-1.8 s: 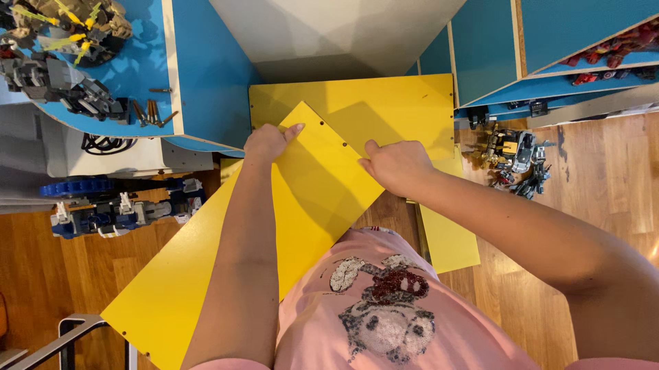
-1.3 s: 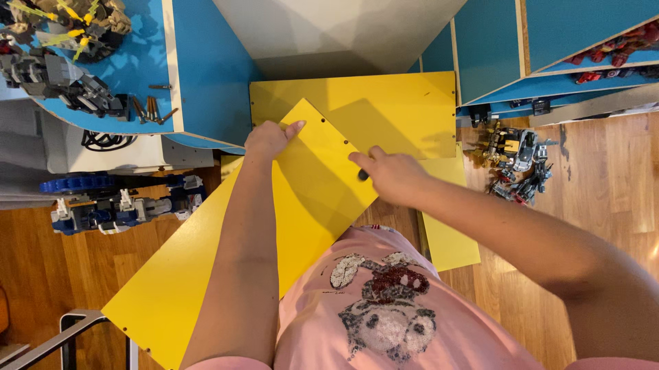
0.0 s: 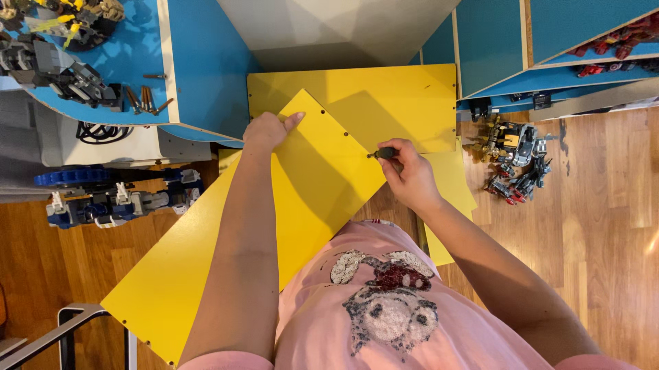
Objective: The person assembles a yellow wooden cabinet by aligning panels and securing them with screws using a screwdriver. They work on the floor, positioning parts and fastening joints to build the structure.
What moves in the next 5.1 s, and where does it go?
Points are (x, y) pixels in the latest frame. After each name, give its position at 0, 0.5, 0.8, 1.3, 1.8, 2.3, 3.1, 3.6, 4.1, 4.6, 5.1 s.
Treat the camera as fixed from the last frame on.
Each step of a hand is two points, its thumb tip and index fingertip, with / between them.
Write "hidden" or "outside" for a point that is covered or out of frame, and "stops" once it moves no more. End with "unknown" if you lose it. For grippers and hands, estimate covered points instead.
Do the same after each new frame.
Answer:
black-handled screwdriver: (384, 153) (380, 154) (381, 152) (374, 154) (372, 154) hidden hidden (369, 144) (374, 151) (378, 158) (381, 154)
right hand: (383, 161)/(387, 145) (376, 162)/(387, 149) (379, 159)/(387, 147) (384, 158)/(378, 146) (377, 150)/(384, 145) (380, 152)/(378, 146) (369, 160)/(376, 148) (366, 154)/(372, 139) (373, 153)/(371, 147) (381, 166)/(370, 159) (380, 137)/(399, 135)

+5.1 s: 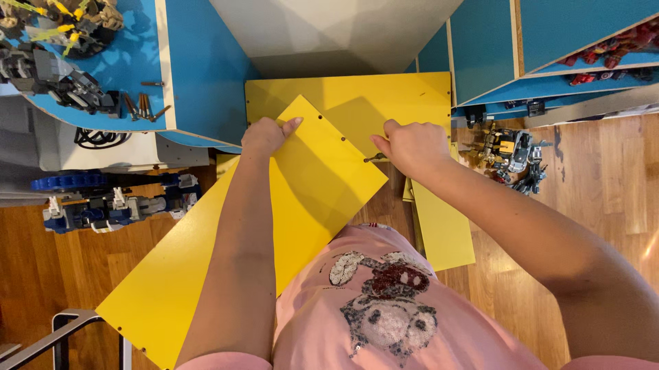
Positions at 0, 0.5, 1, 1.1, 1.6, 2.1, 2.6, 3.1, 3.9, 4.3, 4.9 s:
right hand: (377, 141)/(395, 139) (369, 166)/(362, 156) (376, 162)/(370, 159) (381, 163)/(369, 159) (384, 133)/(377, 122) (365, 162)/(371, 159) (373, 164)/(377, 154) (388, 150)/(386, 150) (383, 159)/(376, 140) (387, 164)/(379, 150) (378, 171)/(368, 159)

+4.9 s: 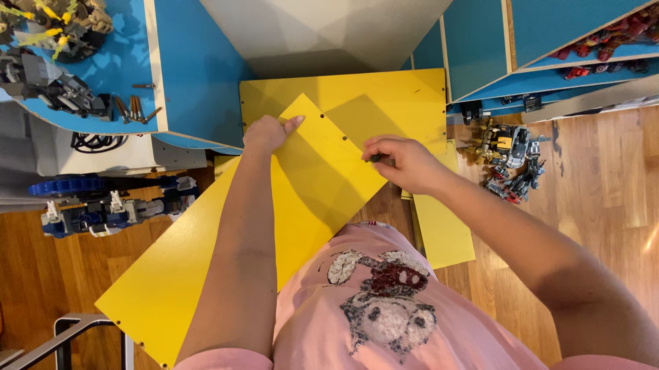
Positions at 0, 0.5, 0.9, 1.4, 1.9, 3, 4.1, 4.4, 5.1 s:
large yellow wooden panel: (242, 237) (242, 236) (241, 236) (240, 235) (240, 236) (243, 237) (243, 240) (244, 241) (257, 257)
black-handled screwdriver: (377, 157) (376, 158) (375, 154) (377, 154) (377, 152) (373, 145) (335, 118) (325, 111) (216, 86)
metal screw: (367, 159) (367, 159) (367, 159) (367, 159) (367, 159) (367, 159) (363, 158) (302, 117) (140, 114)
right hand: (376, 168)/(366, 156) (376, 167)/(370, 153) (376, 160)/(376, 146) (378, 160)/(377, 143) (372, 158)/(375, 145) (378, 149)/(370, 134) (367, 158)/(366, 154) (313, 119)/(316, 114) (149, 117)/(146, 113)

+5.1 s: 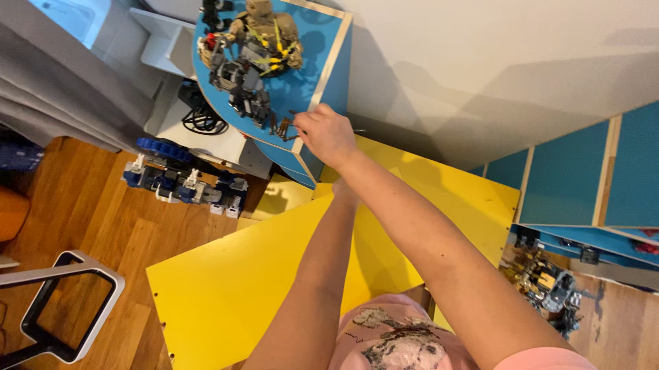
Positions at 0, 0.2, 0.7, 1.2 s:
black-handled screwdriver: (358, 131) (360, 131) (424, 156) (426, 289)
left hand: (380, 181)/(359, 177) (379, 180)/(359, 177) (392, 186)/(364, 187) (390, 187)/(361, 192)
right hand: (297, 130)/(298, 126) (300, 130)/(300, 125) (416, 157)/(418, 153) (429, 253)/(418, 250)

